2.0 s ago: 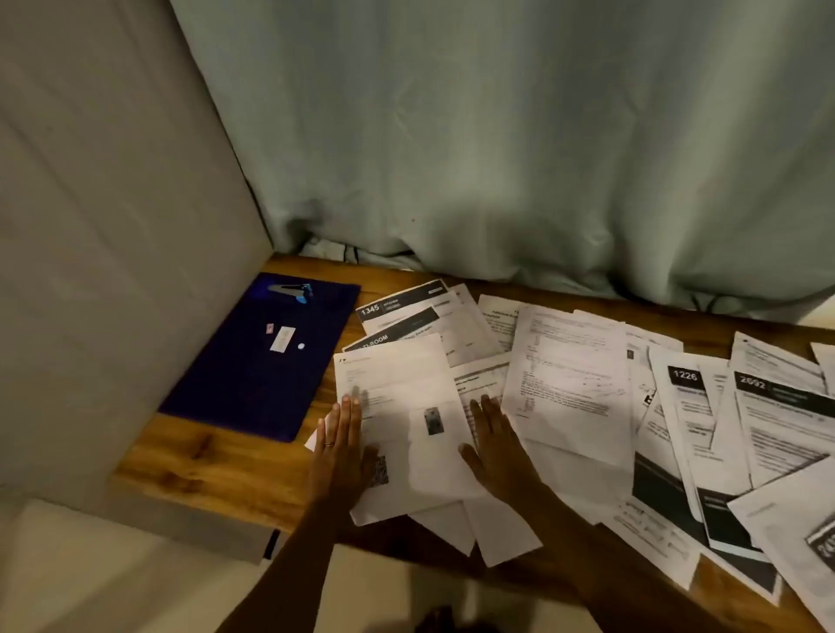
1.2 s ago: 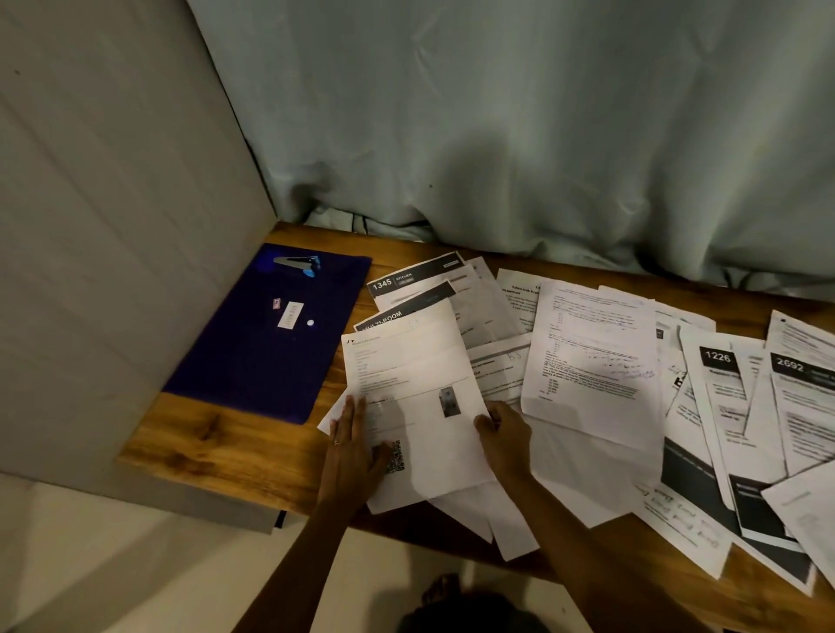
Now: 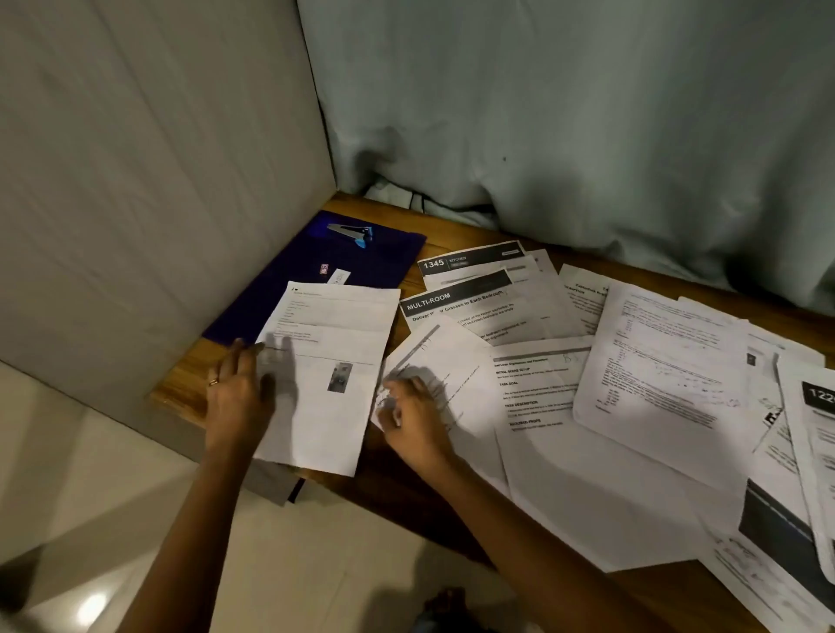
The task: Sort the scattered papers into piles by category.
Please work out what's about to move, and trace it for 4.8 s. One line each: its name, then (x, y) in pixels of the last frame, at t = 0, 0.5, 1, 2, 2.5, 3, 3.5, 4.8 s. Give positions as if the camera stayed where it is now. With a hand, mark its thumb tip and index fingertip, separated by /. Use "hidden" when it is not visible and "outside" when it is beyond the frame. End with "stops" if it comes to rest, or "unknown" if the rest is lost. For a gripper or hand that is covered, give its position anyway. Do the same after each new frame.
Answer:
text sheet with blank lower half: (450, 385) (467, 427) (468, 430) (451, 415) (429, 403) stops
text sheet with blank lower half: (574, 450) (574, 450) (574, 450) (625, 474) (604, 487) (590, 479) (594, 491) (639, 566)
question sheet with handwritten notes: (665, 381) (665, 381) (665, 381) (665, 381) (676, 385) (695, 449) (696, 473) outside
left hand: (267, 385)/(253, 352) (468, 432)/(442, 374) (467, 457)/(455, 401) (453, 474)/(472, 426) (604, 551)/(597, 475) (597, 537)/(588, 462) (676, 597)/(639, 470) outside
right hand: (381, 404)/(382, 378) (461, 362)/(479, 322) (479, 382)/(488, 363) (564, 514)/(572, 468) (631, 478)/(665, 428) (677, 554)/(681, 504) (749, 560)/(818, 546) outside

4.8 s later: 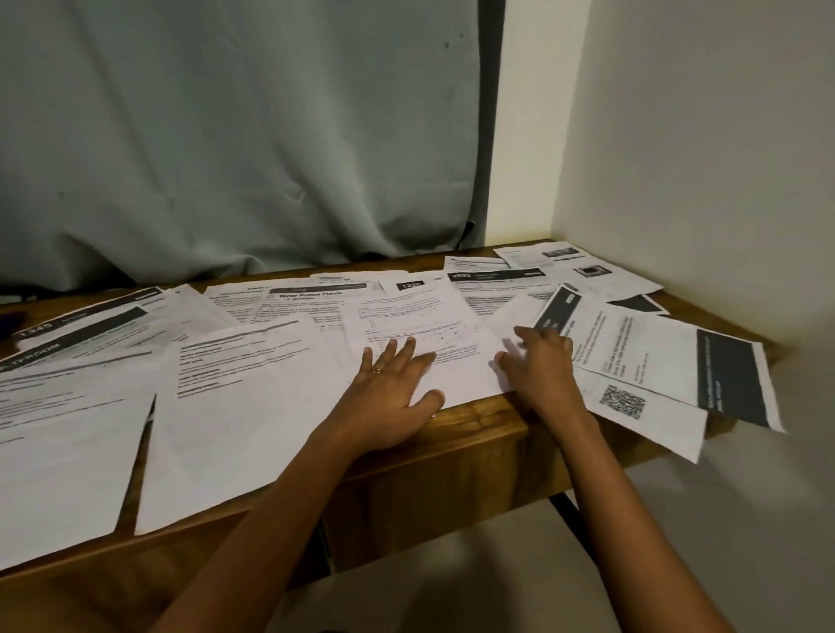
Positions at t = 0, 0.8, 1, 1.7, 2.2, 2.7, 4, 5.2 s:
question sheet with handwritten notes: (424, 342) (366, 357) stops
dark-banded sheet numbered 2437: (652, 355) (660, 346) (656, 338) (542, 328) stops
sheet with QR code and wide photo: (600, 392) (542, 350) (532, 336) (561, 346) (547, 247) (463, 345) (452, 298) (131, 370)
left hand: (441, 389)/(436, 348) (486, 405)/(475, 363) (486, 404)/(475, 364) (491, 404)/(475, 363) (481, 379)/(459, 334) (440, 384)/(432, 357) (394, 362)/(381, 324) outside
right hand: (500, 351)/(519, 326) (560, 368)/(579, 345) (550, 352)/(574, 333) (612, 410)/(579, 367) (581, 315)/(553, 268) (439, 431)/(420, 401) (547, 296)/(553, 284) (208, 418)/(213, 378)

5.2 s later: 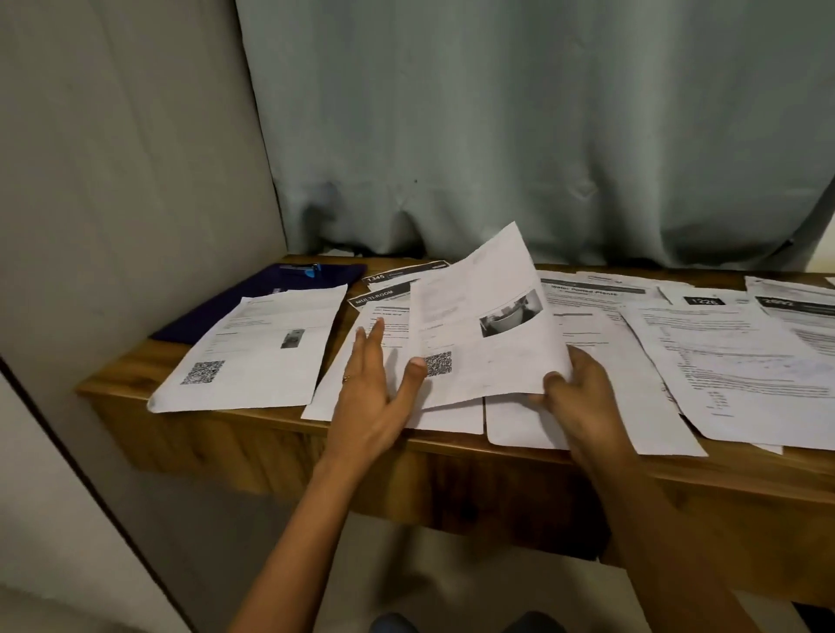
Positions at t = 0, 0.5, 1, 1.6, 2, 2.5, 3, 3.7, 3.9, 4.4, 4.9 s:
text sheet with blank lower half: (607, 385) (607, 385) (607, 385) (591, 378) (606, 381) (585, 377) (585, 377) (585, 377) (589, 363) (522, 431) (522, 431)
question sheet with handwritten notes: (744, 369) (744, 369) (744, 369) (744, 369) (785, 370) (833, 386) (814, 389) stops
sheet with QR code and wide photo: (483, 320) (422, 349) (416, 363) (389, 361) stops
Water Potted Plants sheet: (594, 295) (594, 295) (594, 295) (594, 295) (594, 295) (594, 295) (599, 300) (614, 255) (698, 154) (475, 239) (488, 286)
left hand: (425, 359)/(384, 313) (400, 393)/(391, 360) (451, 379)/(437, 339) (494, 395)/(470, 373) (619, 375)/(594, 340) (626, 399)/(604, 365) (616, 396)/(599, 366) (617, 399)/(597, 365) (611, 383)/(599, 363) (319, 371)/(297, 348) (481, 444)/(464, 390)
right hand: (549, 375)/(548, 343) (459, 395)/(483, 345) (521, 401)/(528, 358) (565, 413)/(553, 380) (694, 374)/(687, 352) (686, 345)/(686, 339) (637, 350)/(650, 340) (676, 287)/(672, 289) (736, 203)/(728, 214) (518, 278)/(515, 275) (518, 307)/(522, 298)

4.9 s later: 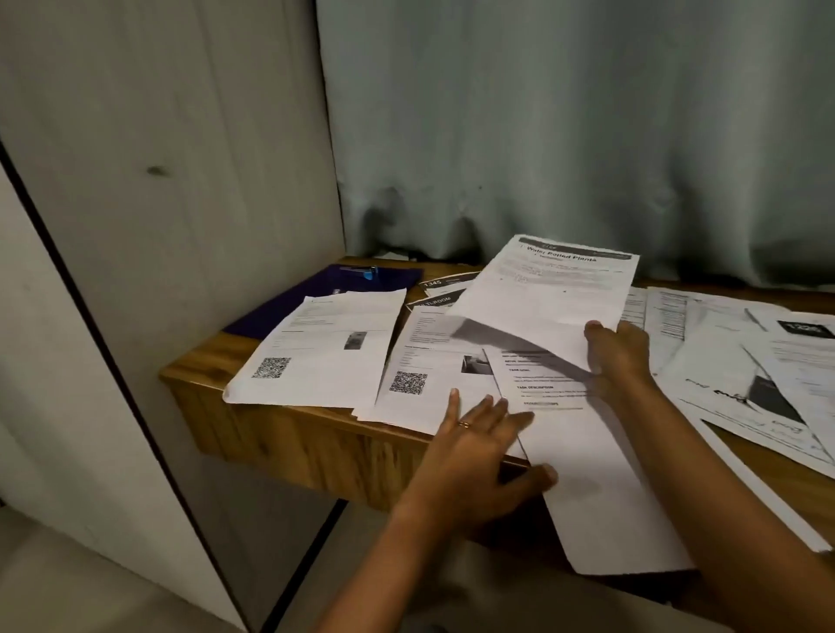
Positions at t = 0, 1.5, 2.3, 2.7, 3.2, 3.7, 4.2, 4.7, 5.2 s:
text sheet with blank lower half: (594, 450) (594, 450) (694, 409) (670, 408) stops
Water Potted Plants sheet: (551, 298) (450, 364) (434, 369) (424, 370) stops
left hand: (553, 467)/(530, 407) (514, 427)/(490, 378) (556, 419)/(521, 383) (670, 372)/(644, 350) (781, 465)/(720, 403) (788, 456)/(712, 396) outside outside outside
right hand: (588, 323)/(592, 313) (542, 371)/(558, 340) (652, 454)/(636, 408) (743, 409)/(738, 360) outside outside outside outside outside

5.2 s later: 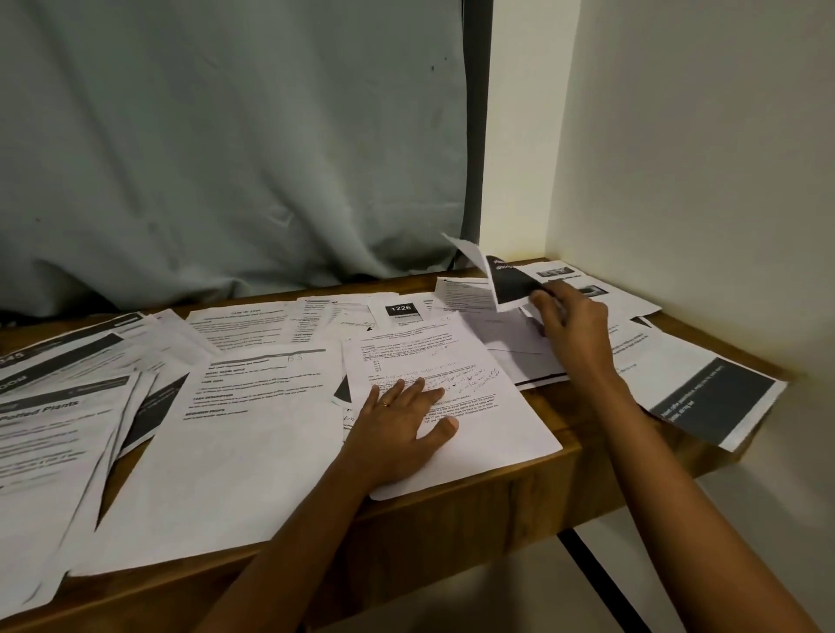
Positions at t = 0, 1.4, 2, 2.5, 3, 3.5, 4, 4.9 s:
dark-banded sheet numbered 2692: (493, 271) (430, 403) (488, 465) stops
sheet with QR code and two photos: (581, 287) (581, 287) (575, 287) (517, 290) (495, 290) (451, 243) (375, 302) (422, 398)
left hand: (450, 420)/(442, 384) (421, 401)/(400, 377) (456, 385)/(432, 355) (452, 388)/(429, 357) (452, 388)/(430, 356) (450, 385)/(428, 357) (349, 315)/(333, 301) (378, 384)/(342, 342)
right hand: (538, 288)/(539, 281) (492, 418)/(507, 391) (528, 304)/(546, 297) (512, 322)/(519, 314) (487, 319)/(504, 317) (487, 256)/(488, 253) (414, 324)/(413, 314) (478, 395)/(495, 370)

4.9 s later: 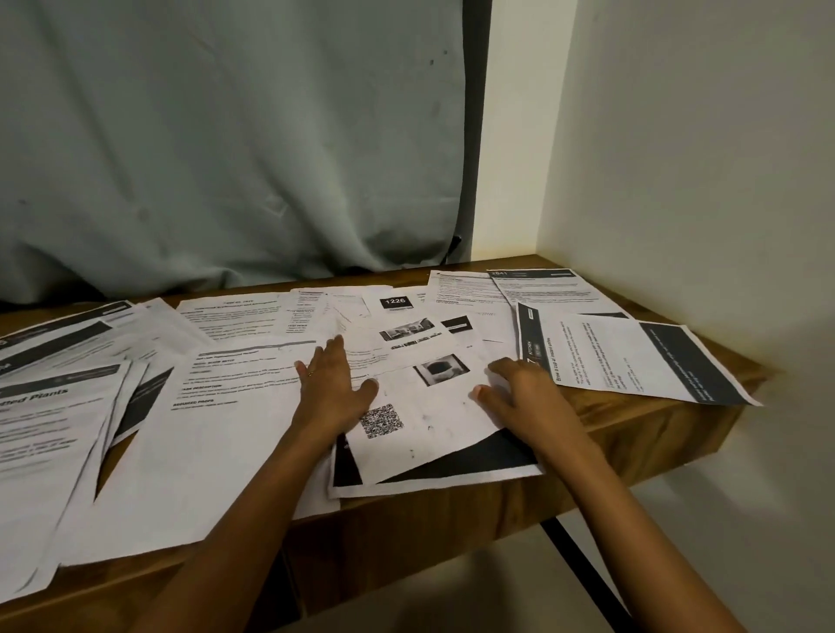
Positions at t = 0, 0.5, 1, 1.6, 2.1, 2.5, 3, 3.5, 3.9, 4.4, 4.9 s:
dark-banded sheet numbered 2437: (626, 355) (632, 352) (642, 358) (647, 342) (623, 353) stops
sheet with QR code and two photos: (417, 389) (431, 394) (431, 394) (434, 384) (434, 372) (439, 395) stops
dark-banded sheet numbered 2641: (555, 291) (555, 291) (555, 291) (555, 291) (550, 278) (537, 280) (504, 241) (338, 340) (319, 394) (320, 383) (186, 330)
left hand: (374, 375)/(337, 333) (440, 383)/(412, 344) (468, 414)/(440, 362) (513, 478)/(516, 389) (512, 461)/(516, 395) (513, 460)/(520, 398) (520, 441)/(511, 392) (283, 332)/(303, 346) (317, 391)/(316, 397) (323, 396)/(319, 393) (254, 364)/(251, 350)
right hand: (473, 386)/(489, 362) (569, 378)/(562, 345) (556, 362)/(563, 349) (534, 318)/(557, 316) (503, 308)/(519, 298) (509, 294)/(519, 282) (501, 216)/(495, 219) (371, 315)/(366, 323) (382, 356)/(380, 348) (422, 358)/(440, 337) (393, 292)/(387, 295)

